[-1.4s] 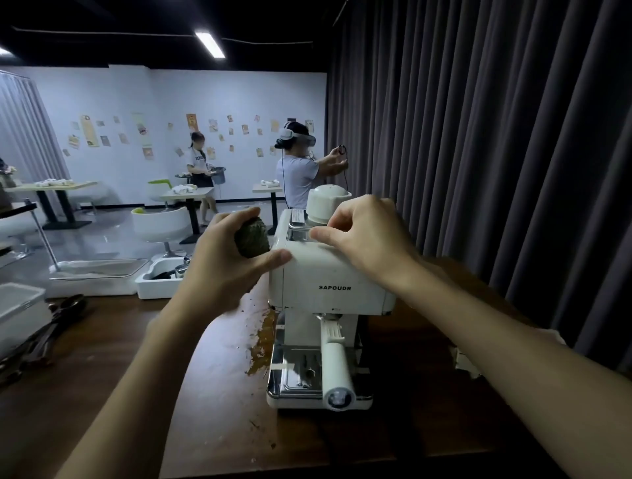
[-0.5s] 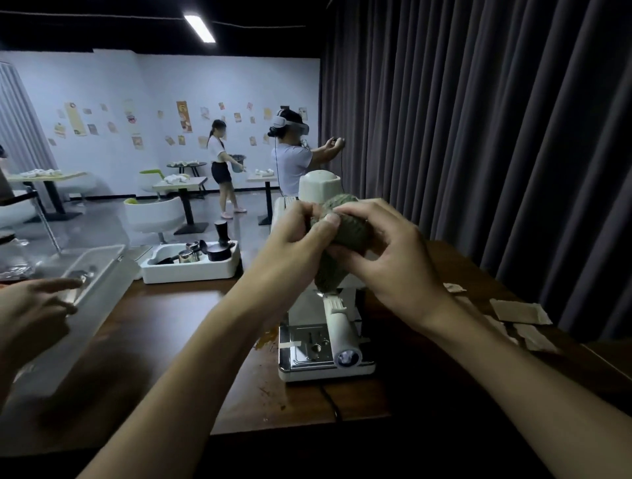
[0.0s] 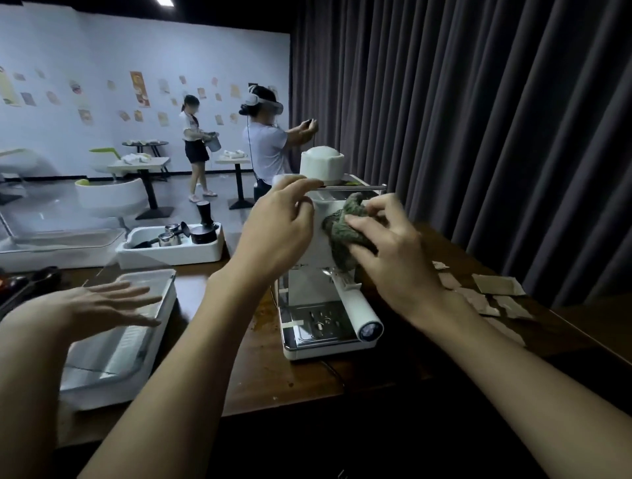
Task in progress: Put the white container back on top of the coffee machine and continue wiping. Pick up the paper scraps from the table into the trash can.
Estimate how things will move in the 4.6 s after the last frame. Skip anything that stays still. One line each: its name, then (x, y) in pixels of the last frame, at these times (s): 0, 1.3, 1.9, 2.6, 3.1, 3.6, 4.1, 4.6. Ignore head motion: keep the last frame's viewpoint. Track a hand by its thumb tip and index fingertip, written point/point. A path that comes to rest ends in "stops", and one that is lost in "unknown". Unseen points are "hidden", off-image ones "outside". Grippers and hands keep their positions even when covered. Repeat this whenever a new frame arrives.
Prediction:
green cleaning cloth: (347, 229) (366, 248) (376, 245) (438, 331) (415, 334) (395, 337) stops
left hand: (306, 195)/(321, 180) (315, 205)/(321, 179) (306, 194)/(320, 180) (448, 308)/(464, 298) (447, 337)/(454, 325) (527, 411)/(532, 413) outside/(466, 455) (497, 467)/(495, 447)
right hand: (352, 242)/(349, 219) (362, 247)/(385, 244) (370, 247)/(392, 243) (426, 326)/(426, 317) (452, 326)/(445, 318) (563, 382)/(560, 387) outside/(560, 477) outside/(568, 467)

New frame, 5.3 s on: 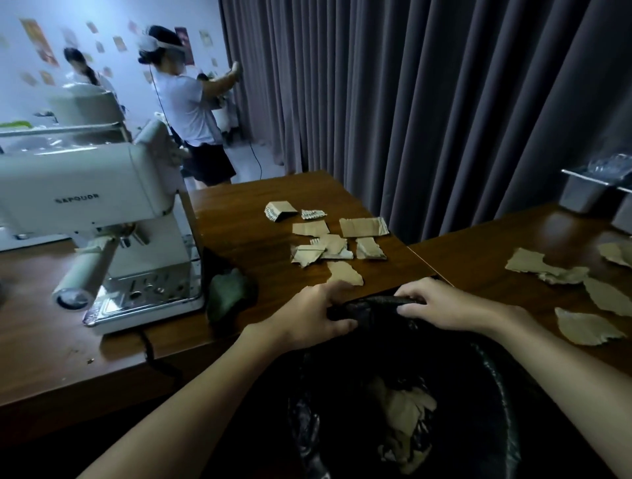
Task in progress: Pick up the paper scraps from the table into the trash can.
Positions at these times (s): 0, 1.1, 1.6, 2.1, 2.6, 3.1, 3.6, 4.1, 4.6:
trash can with black liner: (400, 395) (355, 377) stops
creased cardboard scrap: (307, 255) (307, 255) (307, 255) (303, 256) (320, 273) (331, 275) (351, 333) hidden hidden
torn cardboard scrap: (331, 243) (331, 243) (331, 243) (331, 243) (331, 243) (331, 243) (331, 243) (337, 277) (345, 269)
left hand: (355, 319)/(357, 286) (317, 306)/(321, 298) stops
right hand: (394, 308)/(386, 312) (356, 275)/(355, 278) (366, 273)/(355, 262) (318, 262)/(301, 244) (327, 271)/(324, 279) (326, 285)/(326, 264) (341, 284)/(332, 274) (339, 262)/(334, 255) (348, 263)/(344, 250)

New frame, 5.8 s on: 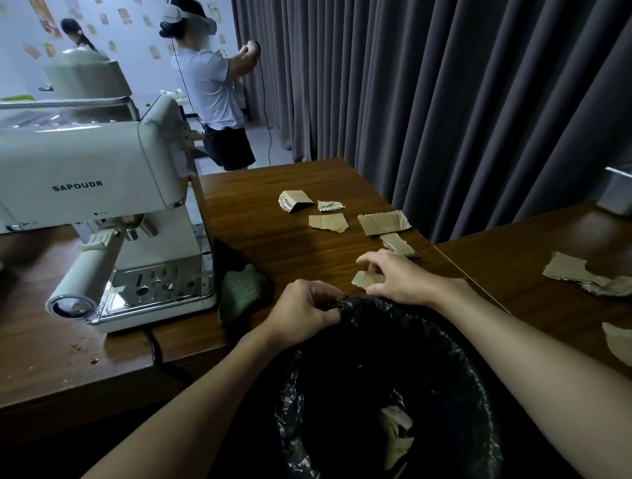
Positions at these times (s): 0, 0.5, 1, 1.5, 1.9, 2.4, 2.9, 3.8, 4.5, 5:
small flat cardboard scrap: (366, 279) (378, 310) hidden hidden hidden hidden hidden hidden hidden hidden
narrow taped cardboard scrap: (397, 245) (397, 245) (387, 259) (400, 271) (406, 278) (406, 278) (388, 265) hidden hidden hidden
large rectangular cardboard scrap: (383, 222) (383, 222) (371, 233) (376, 250) (374, 257) (382, 266) (391, 428) hidden hidden hidden
flat tapered cardboard scrap: (329, 222) (329, 222) (329, 222) (329, 222) (329, 222) (329, 222) (329, 222) (329, 222) (332, 237) (360, 256)
right hand: (364, 290)/(354, 261) (371, 285)/(362, 279) (393, 258)/(389, 244) (391, 272)/(400, 258) (373, 258)/(393, 226) (391, 244)/(384, 231) (394, 272)/(386, 262) (376, 259)/(366, 254) (338, 232)/(337, 239) (361, 245)/(357, 228)

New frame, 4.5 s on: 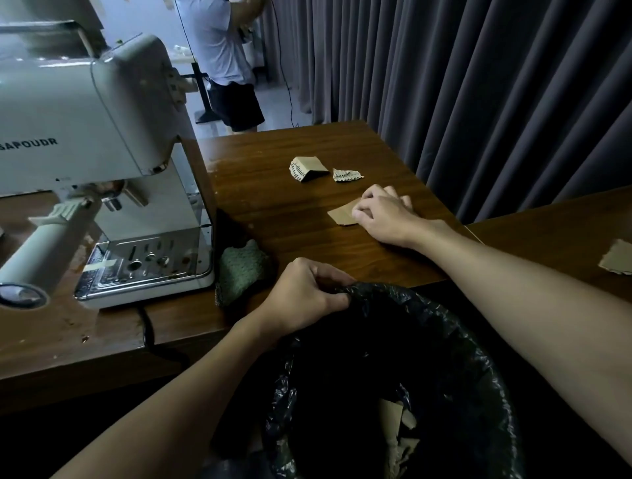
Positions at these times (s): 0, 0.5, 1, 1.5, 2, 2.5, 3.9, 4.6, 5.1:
trash can with black liner: (392, 390) (396, 397) (396, 400) (394, 382) (393, 381) (394, 395) (391, 377) (388, 370) (383, 400)
flat tapered cardboard scrap: (346, 212) (378, 236) hidden hidden hidden hidden hidden hidden hidden
small corrugated cardboard scrap: (347, 175) (347, 175) (347, 175) (347, 175) (351, 198) (392, 233) hidden hidden hidden
folded cardboard scrap: (307, 167) (307, 167) (307, 167) (307, 167) (307, 167) (307, 167) (304, 167) (301, 168) (358, 184)
right hand: (353, 207)/(352, 214) (379, 223)/(375, 203) (384, 231)/(375, 226) (346, 198)/(351, 173) (354, 198)/(350, 197) (390, 230)/(384, 218) (312, 187)/(314, 166) (303, 186)/(311, 177) (374, 189)/(372, 184)

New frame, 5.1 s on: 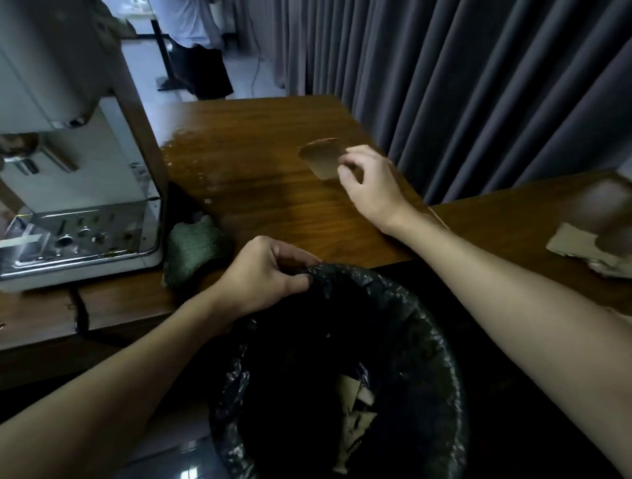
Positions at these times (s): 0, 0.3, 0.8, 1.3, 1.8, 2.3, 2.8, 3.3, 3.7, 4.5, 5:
trash can with black liner: (342, 380) (336, 391) (384, 431) outside (473, 458) (472, 451) (474, 439) (501, 454) (499, 451) (512, 455) (522, 453)
folded cardboard scrap: (324, 158) (392, 233) (386, 439) (386, 439) hidden hidden hidden hidden hidden hidden hidden
rounded cardboard scrap: hidden outside outside outside outside (618, 342) (620, 347) outside outside hidden hidden
left hand: (309, 279)/(320, 264) (306, 280)/(314, 275) (386, 307)/(397, 301) (532, 360)/(548, 322) (490, 335)/(516, 331) (491, 340)/(516, 336) (479, 326)/(516, 306) (482, 323)/(514, 311) stops
right hand: (342, 165)/(340, 160) (429, 221)/(414, 228) (473, 356)/(474, 320) outside outside outside/(630, 348) outside outside outside (569, 277)/(593, 252) (558, 268)/(575, 243)

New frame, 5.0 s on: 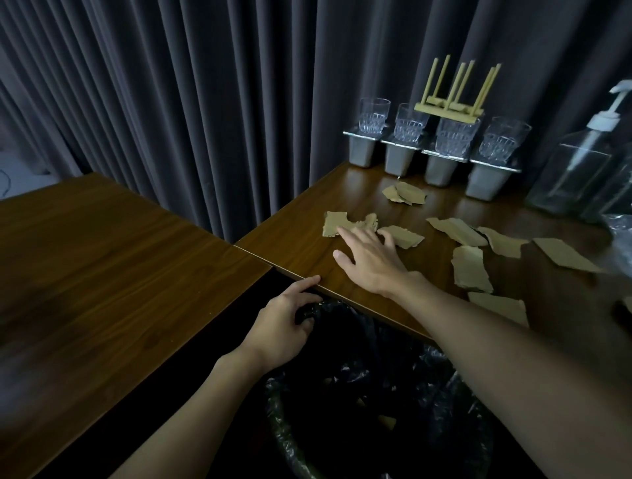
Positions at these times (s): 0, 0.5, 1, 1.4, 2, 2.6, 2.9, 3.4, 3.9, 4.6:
trash can with black liner: (379, 399) (379, 401) (377, 403) (373, 411) (372, 410) (369, 409) (368, 407) (367, 405) (372, 409) (395, 437)
notched cardboard scrap: (336, 223) (337, 238) (350, 240) hidden hidden hidden hidden hidden hidden hidden
crumpled cardboard scrap: (367, 223) (367, 229) (367, 235) (367, 240) (361, 254) (373, 290) hidden hidden hidden hidden
leaf-shaped cardboard scrap: (403, 236) (403, 236) (403, 236) (403, 236) (403, 236) (403, 236) (403, 236) (384, 257) (383, 277) (407, 301)
left hand: (310, 316)/(327, 294) (310, 317)/(327, 295) (309, 317)/(326, 295) (310, 318)/(330, 298) (308, 316)/(325, 295) (306, 316)/(324, 295) (308, 316)/(325, 295) (307, 317)/(325, 297) (310, 321)/(324, 296) (327, 340)/(336, 310)
right hand: (337, 247)/(339, 224) (340, 248)/(341, 236) (351, 245)/(354, 222) (371, 261)/(364, 251) (366, 264)/(365, 256) (381, 279)/(374, 268) (391, 260)/(399, 235) (388, 266)/(388, 269) (394, 282)/(393, 279) (420, 299)/(416, 285)

